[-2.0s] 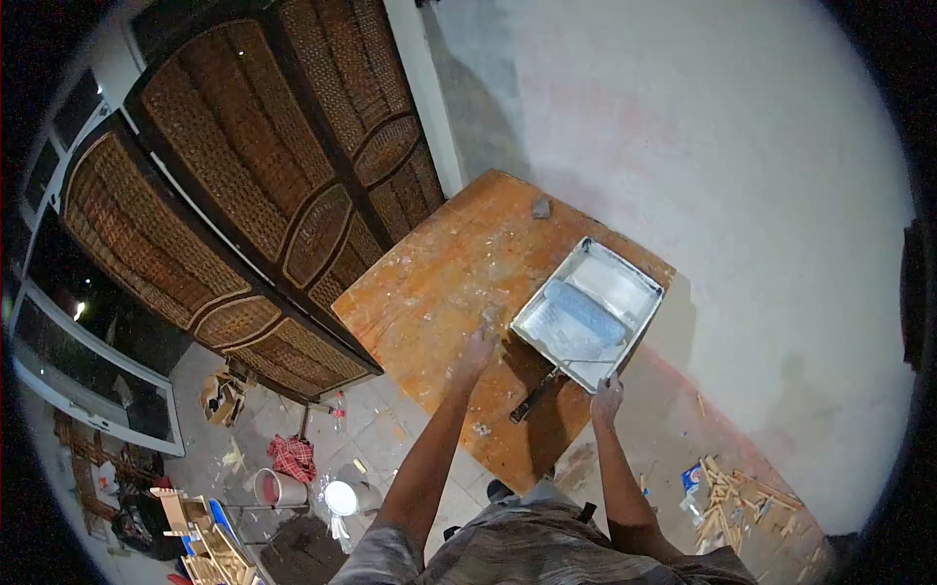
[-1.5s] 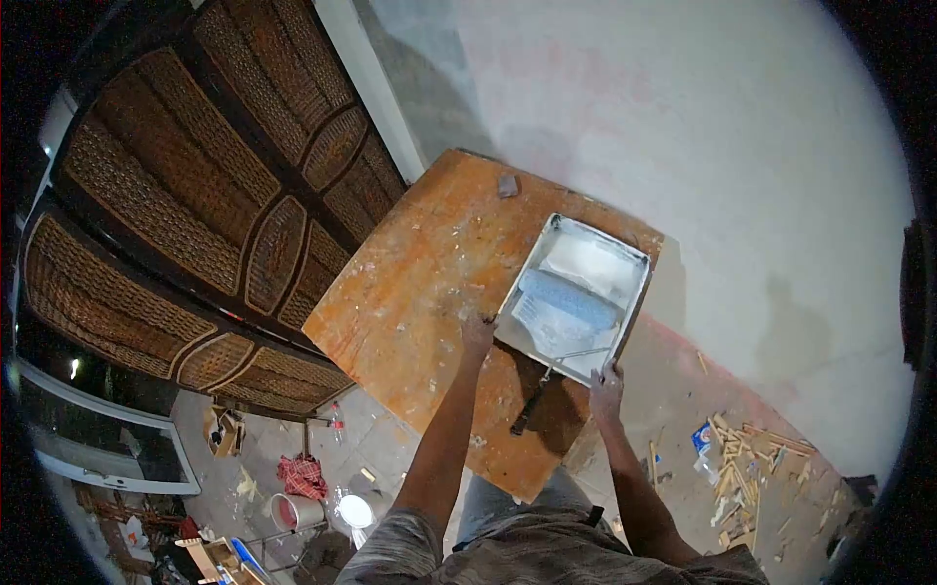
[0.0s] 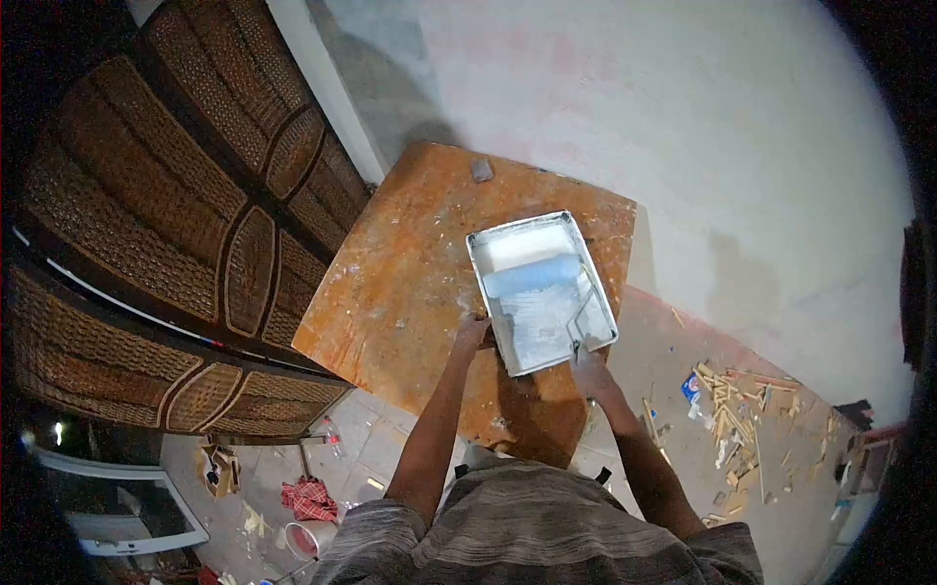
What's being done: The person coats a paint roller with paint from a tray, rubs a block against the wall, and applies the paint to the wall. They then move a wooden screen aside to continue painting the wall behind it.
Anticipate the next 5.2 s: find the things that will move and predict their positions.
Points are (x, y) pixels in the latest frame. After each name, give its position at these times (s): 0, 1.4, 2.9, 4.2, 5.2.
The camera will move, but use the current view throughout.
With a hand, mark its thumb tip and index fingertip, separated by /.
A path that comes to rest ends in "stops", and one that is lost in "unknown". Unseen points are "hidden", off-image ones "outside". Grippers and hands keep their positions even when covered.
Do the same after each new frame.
paint roller with black handle: (533, 276) (524, 242) (554, 329) (535, 273) (540, 292)
right hand: (576, 359)/(578, 351) (560, 302)/(564, 319) (597, 423)/(601, 416) (573, 357)/(576, 351) (581, 380)/(580, 368)

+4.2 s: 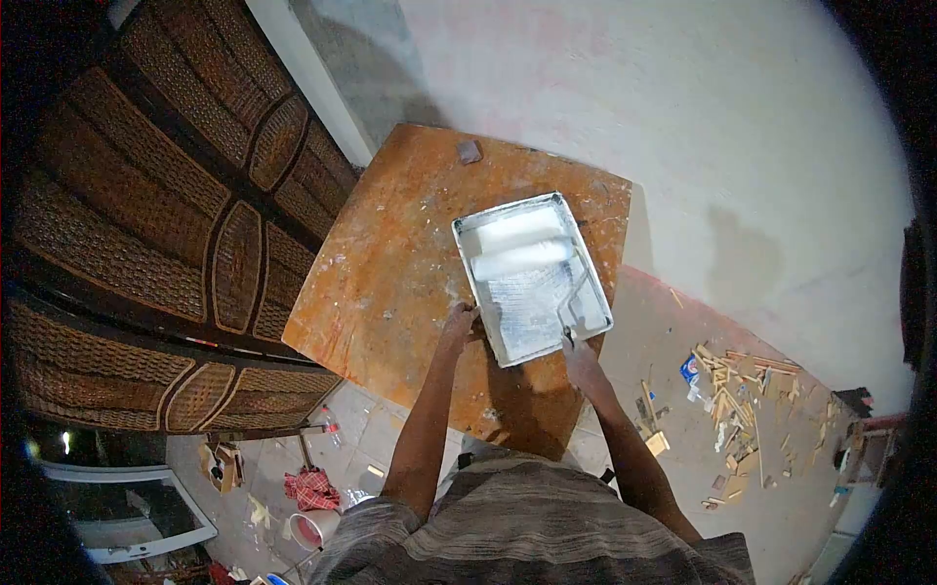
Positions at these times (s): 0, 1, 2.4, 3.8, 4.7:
paint roller with black handle: (523, 260) (530, 279) (534, 267) (524, 250) (542, 299)
right hand: (565, 348)/(568, 340) (574, 371)/(573, 357) (570, 387)/(585, 372) (547, 342)/(553, 340) (567, 399)/(574, 378)

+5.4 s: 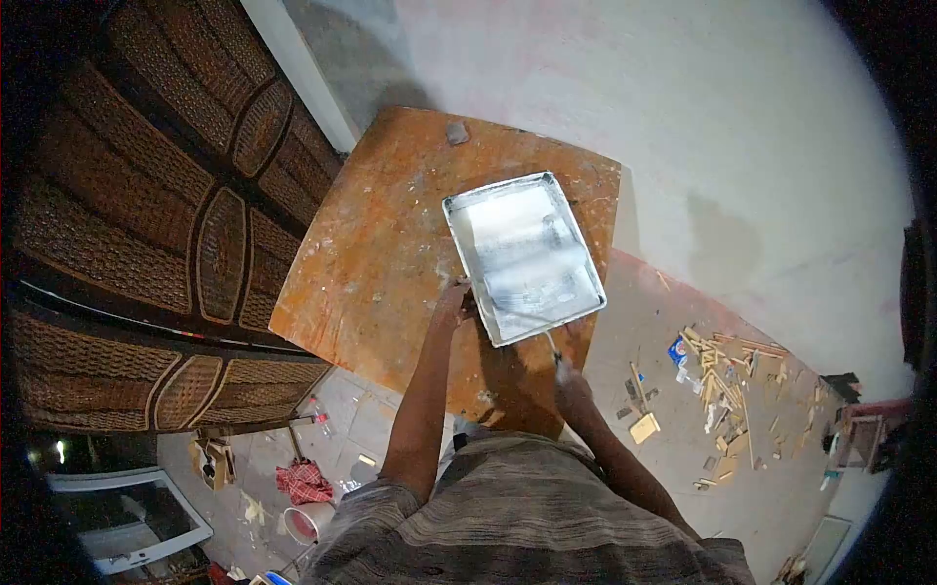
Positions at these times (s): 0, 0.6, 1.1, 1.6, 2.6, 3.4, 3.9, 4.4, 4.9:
paint roller with black handle: (534, 273) (517, 224) (512, 211) (540, 280) stops
left hand: (469, 280)/(472, 280) (471, 280)/(472, 282) (472, 280)/(474, 280) (471, 278)/(471, 281) (471, 276)/(473, 282) (392, 365)/(395, 367) (359, 340)/(356, 346) (347, 174)/(345, 179) (428, 187)/(429, 192)
right hand: (558, 377)/(562, 367) (536, 319)/(546, 309) (532, 299)/(539, 292) (568, 384)/(574, 379) (553, 388)/(557, 379) (489, 394)/(490, 389) (438, 354)/(442, 353) (392, 155)/(387, 161) (480, 185)/(489, 190)

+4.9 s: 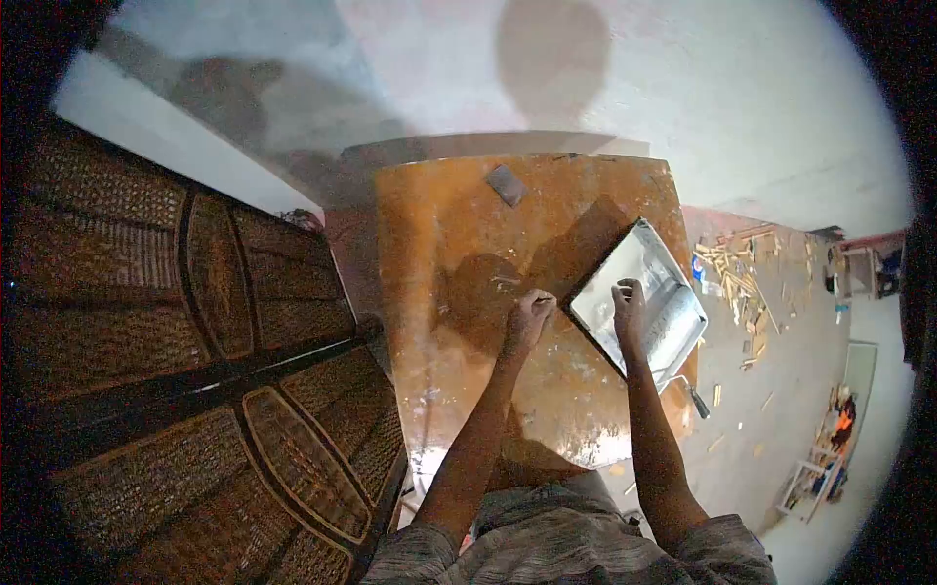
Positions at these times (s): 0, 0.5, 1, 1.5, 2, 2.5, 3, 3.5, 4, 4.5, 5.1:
left hand: (552, 301)/(550, 301) (576, 311)/(572, 306) (581, 318)/(574, 309) (599, 359)/(594, 349) (584, 384)/(588, 375) (571, 408)/(578, 402) (555, 410)/(564, 404) (579, 424)/(581, 417) (629, 408)/(629, 404) (629, 412)/(626, 406) (527, 411)/(524, 406)
right hand: (619, 287)/(624, 285) (685, 261)/(686, 245) (674, 289)/(672, 281) (632, 340)/(638, 326) (602, 385)/(605, 365) (633, 385)/(637, 352) (621, 416)/(605, 412) (704, 363)/(721, 350) (701, 370)/(720, 349) (704, 369)/(721, 347) (613, 380)/(613, 369)

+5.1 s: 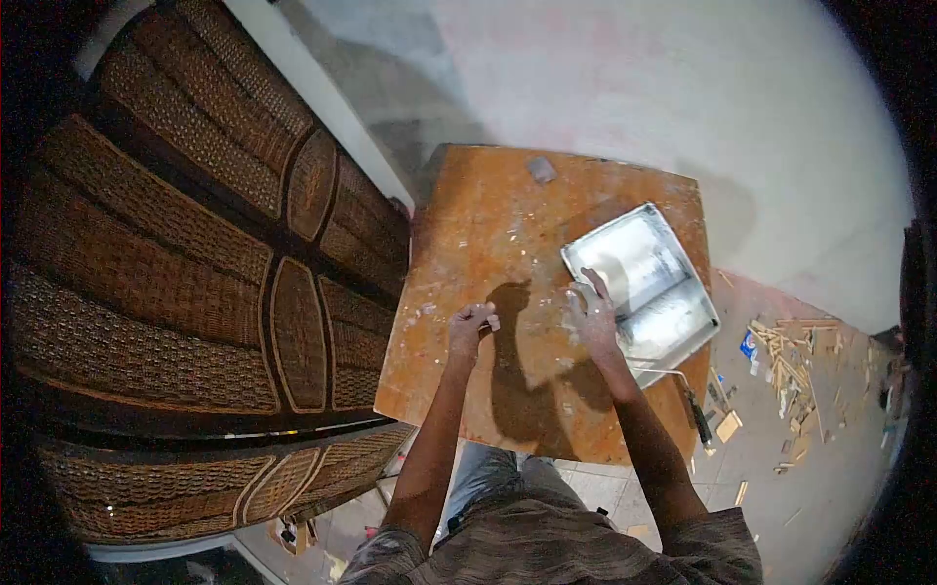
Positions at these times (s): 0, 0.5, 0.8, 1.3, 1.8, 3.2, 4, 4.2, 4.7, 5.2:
white rectangular paint tray: (644, 292) (644, 292) (644, 292) (644, 292) (644, 292) (633, 236) (625, 195) stops
paint roller with black handle: (666, 317) (666, 317) (666, 317) (666, 317) (666, 317) (666, 317) (650, 269) (648, 275) (663, 211) (529, 0)
left hand: (489, 311)/(490, 308) (440, 234)/(424, 218) (445, 234)/(424, 222) (449, 240)/(434, 237) (420, 207)/(431, 216) (509, 252)/(483, 210) (542, 273)/(538, 262) (546, 253)/(538, 246) (527, 167)/(527, 171) (380, 37)/(379, 34)
right hand: (577, 298)/(578, 287) (524, 206)/(534, 185) (548, 220)/(556, 186) (539, 210)/(549, 186) (551, 209)/(557, 197) (661, 176)/(661, 176) (659, 326)/(670, 336) (655, 344)/(661, 354) (664, 289)/(667, 309) (527, 26)/(541, 42)

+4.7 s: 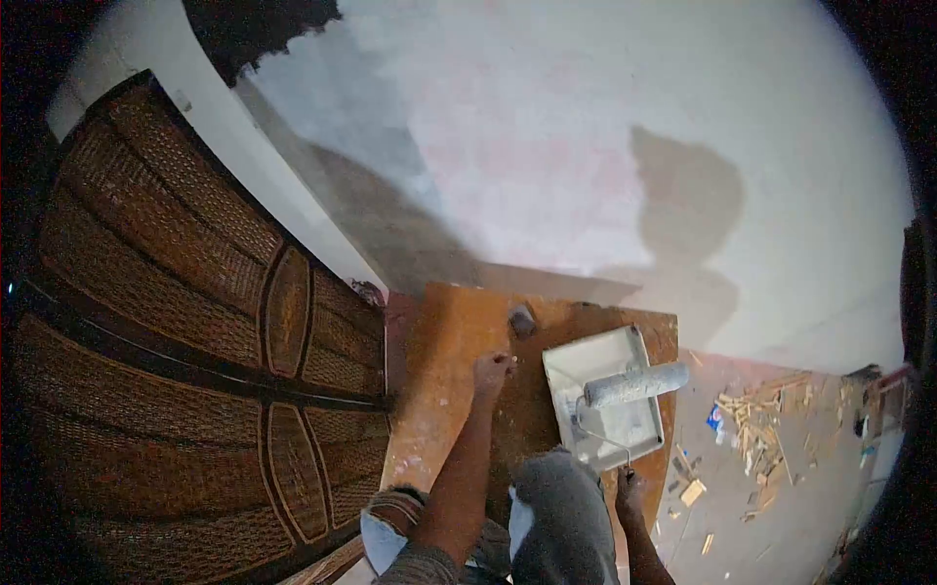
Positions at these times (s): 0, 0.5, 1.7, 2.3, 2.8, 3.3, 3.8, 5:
paint roller with black handle: (635, 385) (530, 171) hidden hidden hidden hidden hidden hidden
left hand: (512, 359)/(511, 363) (360, 280)/(358, 263) unknown
right hand: (621, 472)/(621, 483) (538, 325)/(549, 352) unknown

